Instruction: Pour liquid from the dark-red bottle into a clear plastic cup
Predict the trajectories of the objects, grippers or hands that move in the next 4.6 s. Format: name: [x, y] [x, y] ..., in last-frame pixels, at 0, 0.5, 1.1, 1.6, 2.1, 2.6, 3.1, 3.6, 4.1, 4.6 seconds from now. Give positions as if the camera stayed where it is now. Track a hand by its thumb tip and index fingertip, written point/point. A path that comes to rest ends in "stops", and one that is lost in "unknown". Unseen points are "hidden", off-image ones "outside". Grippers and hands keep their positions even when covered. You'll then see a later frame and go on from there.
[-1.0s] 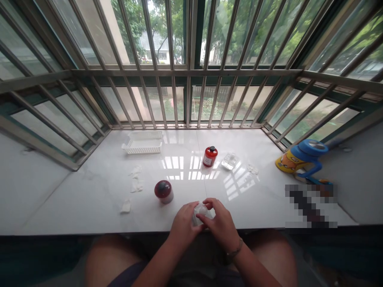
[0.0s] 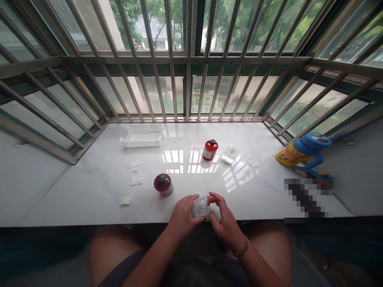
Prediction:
white pump top with tube: [203, 205] [204, 206] [205, 207] [204, 206] [207, 202] [215, 203] [218, 205] [219, 205] [218, 206] [254, 179]
right hand: [213, 212]/[211, 195] [207, 216]/[212, 194] [203, 213]/[213, 191] [200, 215]/[207, 192] [207, 208]/[212, 191] [213, 209]/[221, 192] [216, 208]/[225, 191] [216, 210]/[224, 192] [214, 211]/[222, 192] [251, 181]/[263, 174]

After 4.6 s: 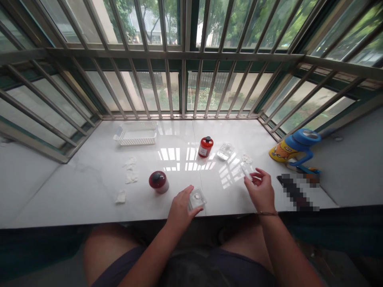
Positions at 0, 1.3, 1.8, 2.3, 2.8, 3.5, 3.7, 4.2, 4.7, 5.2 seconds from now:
white pump top with tube: [248, 175] [251, 164] stops
dark-red bottle: [159, 182] [164, 191] [180, 230] [184, 234] [189, 235] [192, 236] [193, 238] [193, 239] [193, 239] [180, 225]
black bottle cap: [157, 177] [164, 186] [184, 224] [188, 226] [195, 227] [197, 228] [197, 229] [198, 231] [237, 207] [258, 193]
left hand: [199, 208]/[195, 187] [172, 195]/[163, 181] [185, 239]/[182, 221] [189, 249]/[187, 226] [193, 250]/[192, 227] [196, 252]/[196, 226] [197, 256]/[197, 227] [197, 259]/[199, 230] [193, 260]/[198, 228] [184, 242]/[186, 214]
right hand: [245, 177]/[257, 170] [213, 208]/[211, 200] [182, 230]/[186, 222] [194, 232]/[196, 229] [199, 236]/[195, 228] [202, 237]/[197, 233] [208, 237]/[196, 240] [204, 241]/[198, 252] [219, 225]/[207, 223] [249, 187]/[251, 190]

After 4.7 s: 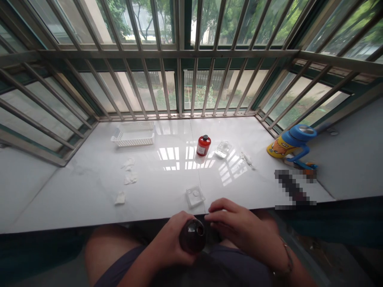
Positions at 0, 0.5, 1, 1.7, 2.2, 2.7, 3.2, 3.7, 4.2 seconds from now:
dark-red bottle: [192, 237] [179, 224] [180, 223] [198, 224] [199, 226] [203, 225] [196, 239] [196, 232] [202, 228]
black bottle cap: [234, 204] [256, 190] [249, 189] stops
left hand: [192, 258]/[197, 226] [184, 241]/[184, 213] [185, 237]/[184, 211] [212, 251]/[201, 204] [212, 261]/[203, 206] [202, 259]/[196, 201] [207, 268]/[207, 220] [211, 266]/[204, 212] [208, 271]/[200, 201]
right hand: [216, 223]/[205, 221] [246, 184]/[249, 186] [243, 186]/[244, 185] [214, 209]/[197, 203] [217, 227]/[193, 210] [217, 243]/[194, 208] [212, 224]/[188, 215] [214, 232]/[195, 207] [211, 205]/[197, 207]

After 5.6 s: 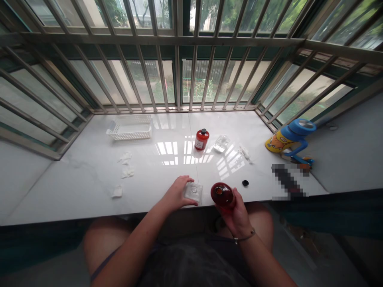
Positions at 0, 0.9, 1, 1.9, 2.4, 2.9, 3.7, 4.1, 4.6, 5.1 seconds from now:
clear square plastic container: [193, 192] [183, 201] [183, 201] stops
dark-red bottle: [223, 197] [215, 198] [214, 198] [214, 199] [215, 199] [215, 198] [215, 198] stops
left hand: [196, 206]/[194, 182] [193, 214]/[182, 188] [192, 214]/[182, 189] stops

